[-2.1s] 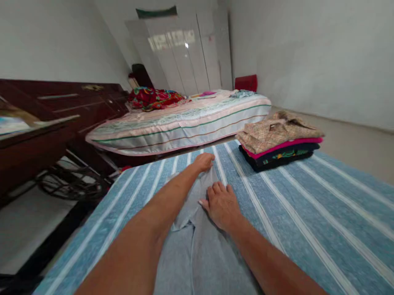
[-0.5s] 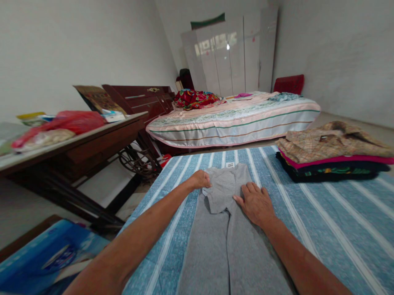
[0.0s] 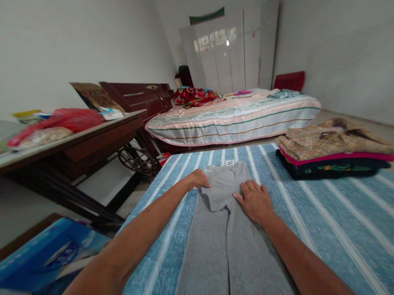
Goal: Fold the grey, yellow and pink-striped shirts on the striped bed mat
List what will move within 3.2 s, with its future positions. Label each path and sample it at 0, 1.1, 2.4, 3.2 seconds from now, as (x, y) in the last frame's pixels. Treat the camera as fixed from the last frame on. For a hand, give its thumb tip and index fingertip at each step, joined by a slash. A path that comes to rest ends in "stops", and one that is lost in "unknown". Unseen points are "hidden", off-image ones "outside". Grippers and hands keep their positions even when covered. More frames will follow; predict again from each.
grey shirt: (228, 229) (228, 233) (228, 235) (232, 245)
left hand: (211, 187)/(208, 183) (219, 213)/(215, 215) (223, 202)/(212, 186) (231, 209)/(226, 200)
right hand: (236, 193)/(242, 191) (236, 194)/(242, 191) (234, 208)/(242, 190) (238, 209)/(242, 193)

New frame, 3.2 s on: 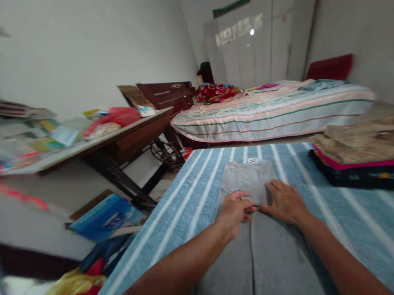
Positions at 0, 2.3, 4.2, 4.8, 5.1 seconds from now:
grey shirt: (254, 238) hidden hidden (262, 262) (261, 274)

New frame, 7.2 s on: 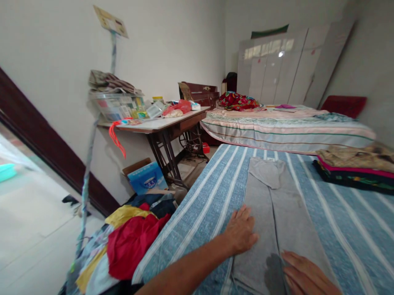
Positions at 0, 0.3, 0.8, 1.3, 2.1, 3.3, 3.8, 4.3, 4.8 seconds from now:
grey shirt: (273, 220) (275, 215) (278, 215) (279, 215) (279, 213) (275, 212) (285, 202) (276, 204) (268, 195)
left hand: (259, 238)/(254, 223) (262, 259)/(261, 238) (246, 280)/(257, 262) (244, 286)/(265, 281) (261, 270)/(261, 276) (247, 258)/(266, 260) unknown
right hand: (290, 280)/(284, 271) (301, 285)/(291, 273) outside/(293, 285) outside/(291, 284) outside/(292, 278) outside/(308, 283) (382, 286)/(332, 258) (339, 269)/(347, 288) (283, 171)/(282, 172)

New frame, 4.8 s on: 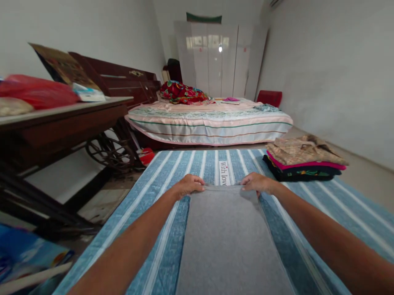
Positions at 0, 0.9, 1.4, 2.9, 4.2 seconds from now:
left hand: (204, 190)/(206, 186) (203, 186)/(201, 182) (202, 187)/(202, 181) (198, 206)/(193, 201) (199, 200)/(194, 200)
right hand: (242, 191)/(241, 190) (241, 185)/(242, 184) (241, 186)/(241, 184) (248, 193)/(250, 182) (247, 191)/(251, 180)

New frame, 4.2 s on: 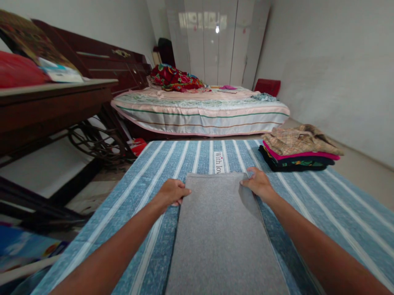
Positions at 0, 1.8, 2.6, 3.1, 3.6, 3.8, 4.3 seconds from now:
grey shirt: (223, 234) hidden outside (221, 274) (219, 266) (221, 270) (224, 267)

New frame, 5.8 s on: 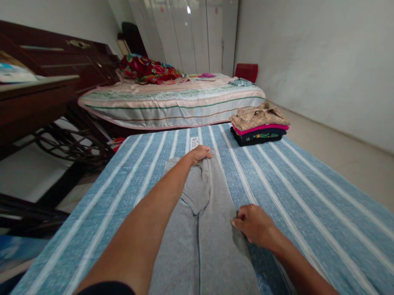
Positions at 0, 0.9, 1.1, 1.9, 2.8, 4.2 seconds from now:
grey shirt: (199, 225) (197, 220) (197, 216) (198, 212) (198, 213) (198, 223)
left hand: (215, 158)/(214, 155) (205, 159)/(204, 157) (206, 158)/(204, 160) (218, 148)/(216, 150) (212, 156)/(214, 147) (188, 177)/(181, 178)
right hand: (235, 221)/(238, 229) (212, 200)/(211, 187) (205, 174)/(205, 164) (202, 174)/(207, 164) (198, 174)/(206, 162) (198, 177)/(207, 164)

